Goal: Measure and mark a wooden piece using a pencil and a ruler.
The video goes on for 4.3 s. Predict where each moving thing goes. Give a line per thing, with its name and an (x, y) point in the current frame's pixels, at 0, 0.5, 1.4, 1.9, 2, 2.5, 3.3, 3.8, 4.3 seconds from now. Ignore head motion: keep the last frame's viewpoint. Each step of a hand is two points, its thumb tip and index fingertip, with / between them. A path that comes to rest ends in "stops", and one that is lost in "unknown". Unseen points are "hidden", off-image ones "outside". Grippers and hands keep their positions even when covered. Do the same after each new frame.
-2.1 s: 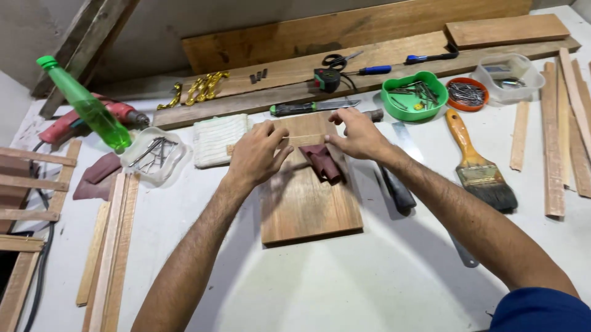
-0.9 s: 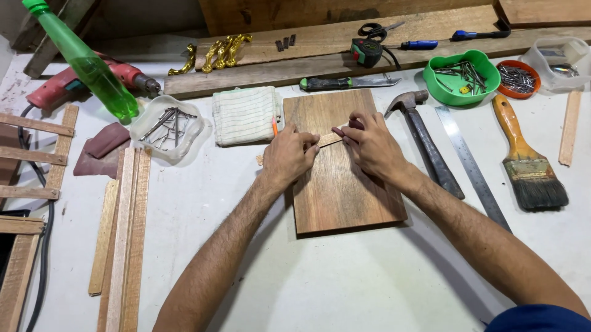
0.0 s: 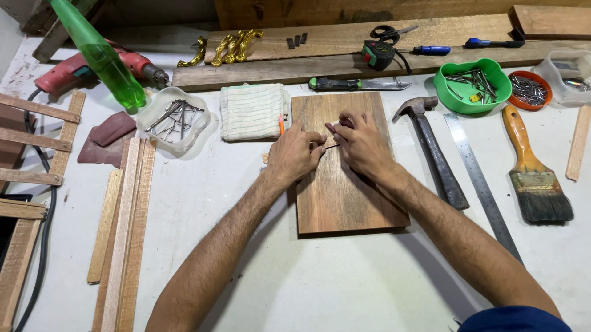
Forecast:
short thin wooden strip: (311, 146) (313, 147) (314, 148) (332, 148) (335, 148) (345, 147) (345, 146) (346, 145) (340, 161)
folded maroon sandpaper: (341, 128) (350, 126) (352, 123) (373, 126) (376, 132) (368, 121) (362, 127) (368, 104) (353, 146)
left hand: (325, 152)/(323, 143) (325, 153)/(323, 143) (326, 153)/(322, 143) (343, 151)/(340, 140) (349, 150)/(345, 136) (355, 153)/(350, 148) (354, 150)/(351, 148) (355, 147)/(349, 145) (342, 171)/(351, 113)
right hand: (337, 139)/(336, 132) (347, 137)/(345, 131) (348, 133)/(345, 126) (374, 128)/(373, 118) (378, 137)/(377, 127) (370, 127)/(372, 122) (365, 136)/(366, 130) (370, 107)/(372, 104) (357, 150)/(358, 142)

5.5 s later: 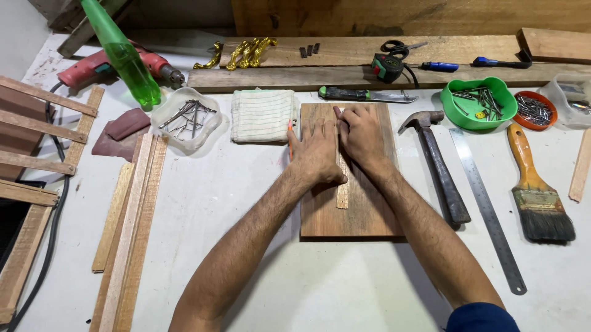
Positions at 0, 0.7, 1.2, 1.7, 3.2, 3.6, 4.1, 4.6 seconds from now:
short thin wooden strip: (342, 160) (351, 160) (349, 154) (347, 151) (340, 158) (330, 152) (207, 170) (53, 212)
folded maroon sandpaper: (340, 115) (345, 159) (358, 168) (354, 163) (369, 126) (352, 138) (359, 138) (359, 138)
left hand: (343, 184)/(328, 119) (345, 194)/(338, 148) (351, 202)/(333, 138) (357, 201)/(334, 137) (326, 143)/(331, 140) (315, 149)/(316, 142) (206, 170)/(211, 158) (71, 217)/(75, 204)
right hand: (341, 122)/(343, 119) (349, 173)/(347, 164) (363, 185)/(359, 172) (360, 179)/(355, 168) (372, 131)/(371, 116) (355, 140)/(353, 129) (247, 157)/(235, 143) (100, 180)/(90, 176)

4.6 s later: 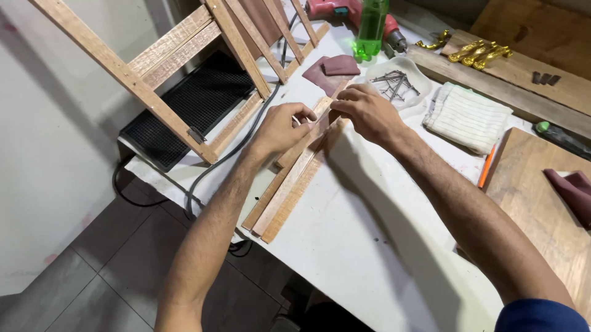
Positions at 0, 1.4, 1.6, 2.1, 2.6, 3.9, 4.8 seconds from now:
short thin wooden strip: (320, 118) (318, 118) (354, 113) (393, 146) hidden hidden hidden
left hand: (310, 128)/(314, 120) (311, 136)/(303, 119) (341, 135)/(339, 122) (523, 218)/(524, 207) outside outside outside
right hand: (340, 111)/(333, 104) (339, 105)/(334, 98) (370, 119)/(366, 106) (575, 223)/(575, 210) outside outside outside

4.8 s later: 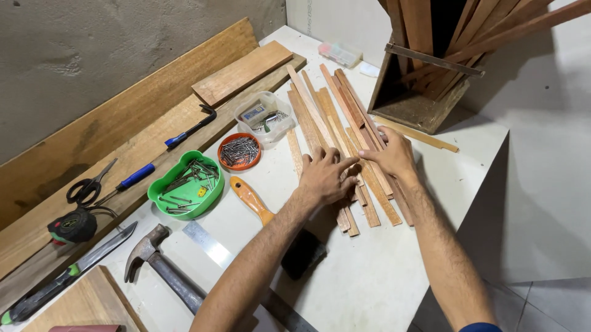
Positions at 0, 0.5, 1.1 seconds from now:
left hand: (354, 178)/(356, 159) (371, 166)/(367, 137) (361, 169)/(352, 147)
right hand: (361, 155)/(380, 127) (382, 140)/(388, 126) (366, 151)/(376, 145)

